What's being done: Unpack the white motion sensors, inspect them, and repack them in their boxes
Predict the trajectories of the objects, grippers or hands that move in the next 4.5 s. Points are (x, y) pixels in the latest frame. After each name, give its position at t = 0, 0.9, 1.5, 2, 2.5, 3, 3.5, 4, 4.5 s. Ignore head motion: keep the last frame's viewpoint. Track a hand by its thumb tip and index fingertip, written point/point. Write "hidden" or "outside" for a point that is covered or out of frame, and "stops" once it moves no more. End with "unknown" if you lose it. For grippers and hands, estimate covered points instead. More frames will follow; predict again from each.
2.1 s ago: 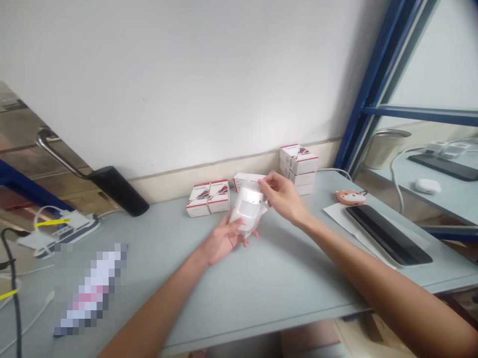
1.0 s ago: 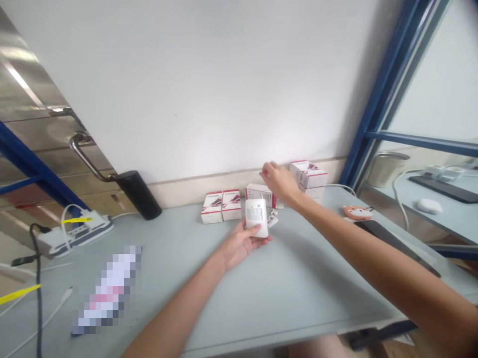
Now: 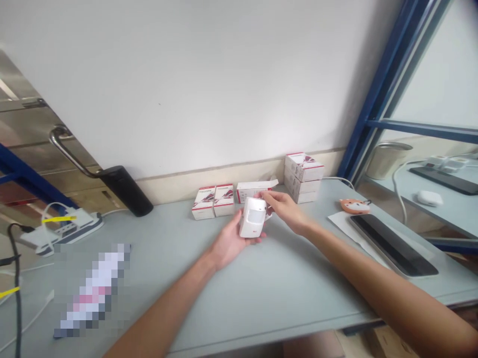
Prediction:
white motion sensor: (252, 218) (258, 227) (257, 228) (255, 228) (260, 231) (262, 232) (256, 228) (246, 222) (245, 218)
left hand: (242, 209)/(260, 211) (251, 218)/(268, 232) (251, 219)/(266, 231) (249, 220)/(263, 231) (255, 221)/(269, 233) (253, 225)/(268, 237) (248, 221)/(263, 226) (240, 216)/(255, 219) (237, 213)/(251, 214)
right hand: (261, 192)/(255, 201) (324, 145)/(312, 156) (321, 147)/(321, 153) (325, 146)/(310, 157) (343, 140)/(333, 149) (336, 145)/(335, 153) (309, 160)/(312, 173) (263, 199)/(265, 211) (257, 204)/(251, 196)

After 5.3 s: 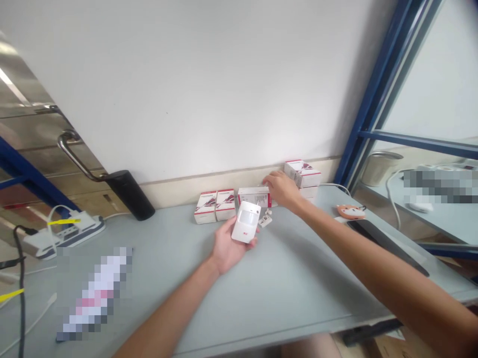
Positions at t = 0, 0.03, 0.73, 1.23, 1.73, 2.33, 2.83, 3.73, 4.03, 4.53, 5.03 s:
white motion sensor: (246, 222) (245, 221) (232, 213) (250, 225) (248, 223) stops
clear plastic bag: hidden hidden (263, 185) (269, 186) (269, 185) (259, 185) (262, 184) (245, 196) (246, 202) (245, 211) (246, 219)
left hand: (240, 216)/(252, 219) (240, 216)/(253, 219) (225, 206)/(239, 206) (243, 217)/(255, 218) (242, 216)/(252, 216) (241, 215)/(252, 215) (236, 212)/(247, 212) (230, 211)/(233, 201) (245, 221)/(243, 208) (247, 231)/(247, 218) (253, 237)/(251, 217)
right hand: (272, 184)/(264, 185) (271, 183)/(262, 184) (277, 184)/(275, 183) (275, 190)/(275, 192) (275, 188)/(275, 190) (262, 194)/(262, 190) (260, 195)/(252, 199) (246, 219)/(245, 216) (248, 225)/(247, 216) (251, 228)/(255, 227) (250, 235)/(248, 223)

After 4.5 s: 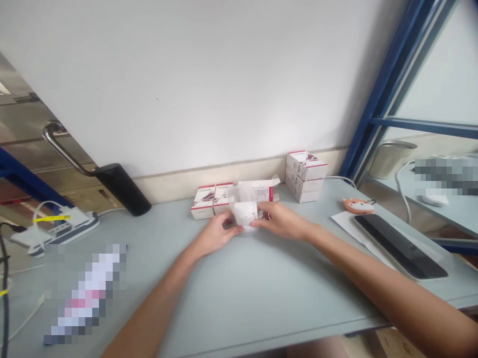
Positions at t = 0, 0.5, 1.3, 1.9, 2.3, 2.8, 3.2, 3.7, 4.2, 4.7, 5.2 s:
white motion sensor: (245, 215) (245, 216) (230, 207) (232, 206) (243, 202) (241, 206) (244, 212) (239, 198) (252, 192) (266, 185) (302, 159)
clear plastic bag: (244, 206) (245, 215) (230, 206) (232, 205) (243, 202) (241, 206) (242, 214) (237, 199) (251, 193) (265, 187) (299, 160)
red and white sensor box: (256, 192) (256, 192) (256, 192) (256, 192) (256, 192) (256, 192) (256, 192) (256, 192) (256, 192) (256, 192) (276, 174)
left hand: (247, 227)/(246, 213) (253, 233)/(251, 212) (220, 196)/(226, 192) (232, 201)/(229, 192) (244, 213)/(228, 189) (242, 210)/(236, 199) (230, 203)/(245, 205) (226, 203)/(225, 212) unknown
right hand: (251, 223)/(256, 222) (250, 232)/(247, 219) (250, 215)/(250, 213) (247, 208)/(252, 206) (261, 193)/(265, 200) (264, 196)/(267, 205) (261, 196)/(266, 205) (258, 198)/(262, 207) (240, 246)/(247, 215) (256, 209)/(257, 176) (288, 168)/(315, 142)

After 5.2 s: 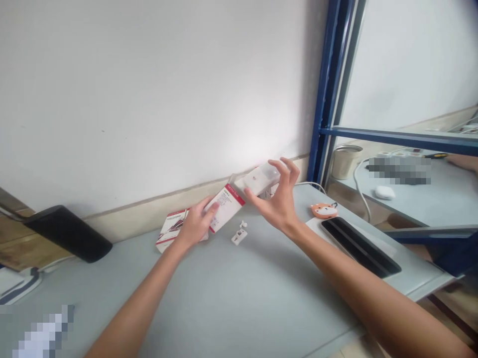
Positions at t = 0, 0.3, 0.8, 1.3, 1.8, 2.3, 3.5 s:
white motion sensor: (259, 180) (233, 208) hidden hidden hidden hidden hidden
clear plastic bag: (256, 181) (233, 208) hidden hidden hidden hidden hidden
red and white sensor box: (223, 207) (212, 243) (200, 235) (192, 246) (203, 246) (199, 247) (199, 248)
white mounting bracket: (239, 237) (239, 237) (239, 237) (228, 208) (210, 242) (206, 234) (203, 234)
small white swivel mount: (243, 226) (243, 226) (243, 226) (243, 226) hidden hidden (214, 228)
left hand: (220, 204)/(223, 197) (206, 233)/(211, 223) (200, 241)/(198, 229) (202, 246)/(181, 222) (213, 260)/(191, 235) (210, 252)/(181, 224) (208, 251)/(181, 225)
right hand: (248, 190)/(267, 163) (228, 223)/(233, 186) (234, 215)/(229, 200) (228, 219)/(223, 218) (225, 242)/(203, 249) (242, 222)/(235, 219) (222, 235)/(215, 218)

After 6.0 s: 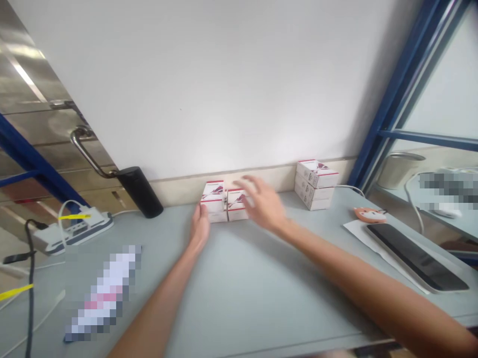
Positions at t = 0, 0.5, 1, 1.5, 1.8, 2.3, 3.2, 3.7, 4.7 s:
red and white sensor box: (317, 173) (312, 170) (269, 208) (260, 209) (262, 216) (270, 219) (274, 231) (285, 230) (273, 231)
white mounting bracket: hidden hidden hidden hidden hidden hidden hidden (287, 240) (268, 223)
left hand: (204, 202)/(210, 201) (208, 203)/(197, 192) (255, 220)/(247, 199) (241, 208)/(236, 198) (245, 212)/(236, 199) (268, 236)/(257, 206) (270, 240)/(249, 203) (274, 251)/(287, 226) (267, 237)/(257, 214)
right hand: (244, 196)/(233, 182) (309, 181)/(318, 167) (290, 193)/(279, 206) (281, 204)/(278, 216) (274, 220)/(271, 195) (278, 225)/(271, 203) (285, 212)/(279, 211) (290, 192)/(297, 215) (282, 218)/(271, 212)

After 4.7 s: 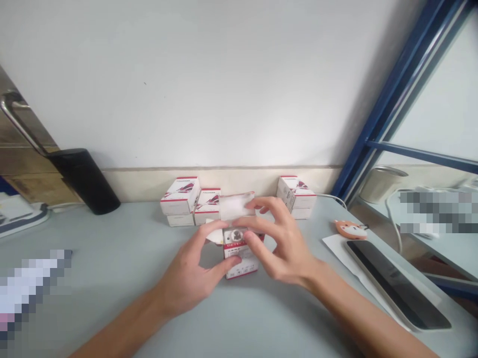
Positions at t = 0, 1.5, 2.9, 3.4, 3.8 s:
red and white sensor box: (239, 248) (222, 228) (227, 227) (223, 226) (225, 232)
white mounting bracket: (236, 236) (251, 229) hidden (254, 228) hidden
small white swivel mount: hidden (237, 222) (241, 227) (267, 220) hidden
left hand: (231, 254)/(223, 224) (212, 237)/(210, 205) (219, 238)/(218, 205) (221, 237)/(216, 201) (221, 243)/(234, 217)
right hand: (249, 234)/(236, 225) (260, 223)/(256, 226) (247, 229)/(242, 226) (269, 221)/(265, 221) (252, 216)/(242, 216)

